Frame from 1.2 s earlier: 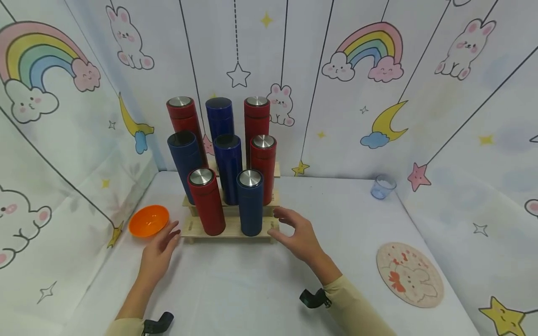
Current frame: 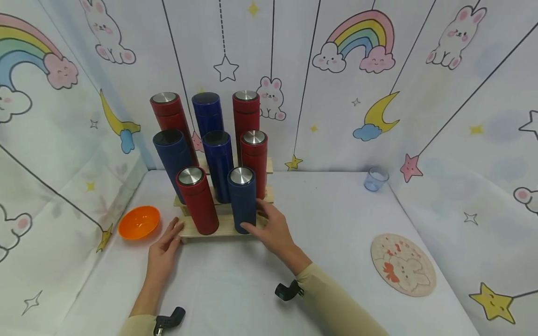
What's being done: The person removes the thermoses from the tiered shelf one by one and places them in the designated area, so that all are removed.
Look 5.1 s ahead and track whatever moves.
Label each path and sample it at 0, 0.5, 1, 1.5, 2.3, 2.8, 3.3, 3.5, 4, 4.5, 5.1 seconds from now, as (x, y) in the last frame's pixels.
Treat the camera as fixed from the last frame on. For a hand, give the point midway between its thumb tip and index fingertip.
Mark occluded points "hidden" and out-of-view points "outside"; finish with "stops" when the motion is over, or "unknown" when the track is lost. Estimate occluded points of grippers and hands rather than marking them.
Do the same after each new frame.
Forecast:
navy thermos with silver lid: (243, 200) (243, 200) (243, 201) (249, 201) (266, 198) (283, 189) (292, 180) (294, 175) (293, 168) (291, 166) (288, 171)
right hand: (248, 213) (245, 210) (246, 210) (250, 211) (268, 208) (283, 200) (292, 190) (293, 184) (293, 177) stops

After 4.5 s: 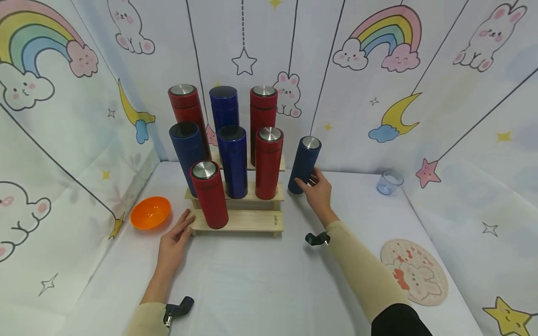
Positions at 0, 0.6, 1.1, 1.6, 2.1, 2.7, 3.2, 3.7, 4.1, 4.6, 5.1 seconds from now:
red thermos with silver lid: (268, 163) (268, 163) (268, 163) (268, 163) (268, 163) (268, 163) (268, 163) (268, 164) (269, 164) (283, 161) (308, 161)
right hand: (304, 173) (302, 176) (307, 179) (310, 191) (296, 202) (283, 194) (273, 179) (269, 175) (270, 174) (282, 171) (307, 172)

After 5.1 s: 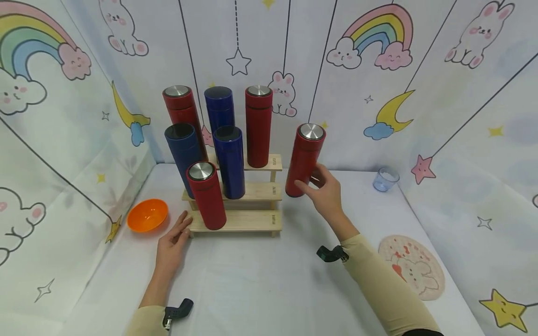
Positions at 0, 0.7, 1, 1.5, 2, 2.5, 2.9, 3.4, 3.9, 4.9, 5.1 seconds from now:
red thermos with silver lid: (304, 160) (326, 160) (328, 159) (325, 165) (327, 168) stops
right hand: (303, 171) (325, 169) (327, 167) (325, 172) (327, 175) (328, 177) (332, 192) (339, 222) (339, 222) (338, 206) (337, 207)

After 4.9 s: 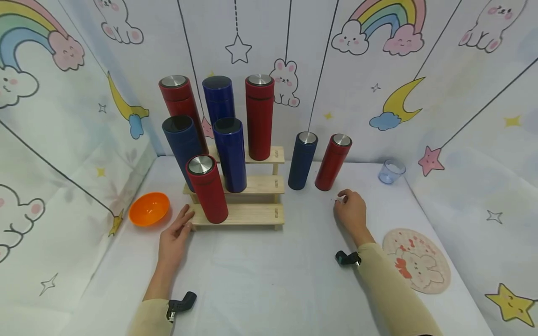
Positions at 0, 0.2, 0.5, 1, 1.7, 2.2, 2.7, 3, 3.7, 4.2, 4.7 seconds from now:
red thermos with silver lid: (208, 189) (208, 189) (208, 189) (208, 189) (208, 189) (208, 189) (208, 189) (208, 190) (223, 190) (250, 188) (292, 184)
right hand: (341, 199) (341, 201) (341, 199) (292, 186) (231, 190) (217, 190) (210, 192) (211, 193) (225, 193) (252, 192) (293, 186)

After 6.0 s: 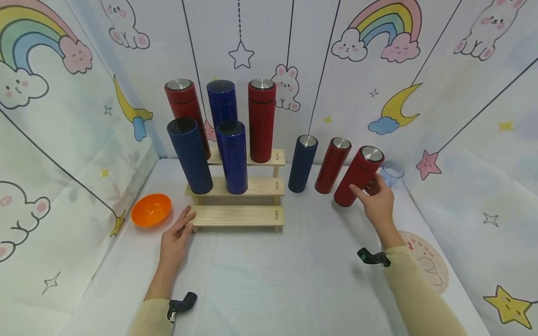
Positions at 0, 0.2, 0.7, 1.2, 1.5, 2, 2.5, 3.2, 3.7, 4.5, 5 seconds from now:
right hand: (361, 177) (365, 173) (365, 168) (362, 167) (362, 167) (369, 172) (358, 170) (295, 166) (265, 165) (239, 164) (238, 162)

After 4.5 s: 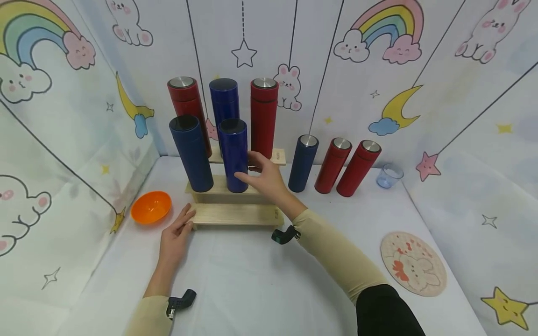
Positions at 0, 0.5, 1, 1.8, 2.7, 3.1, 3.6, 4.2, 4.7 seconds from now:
glossy blue thermos with black lid: (235, 156) (235, 156) (240, 157) (255, 157) (292, 160) (306, 159) (313, 163) (311, 172) (311, 177)
right hand: (240, 163) (239, 161) (245, 163) (259, 164) (294, 167) (309, 167) (315, 171) (315, 177) (313, 182)

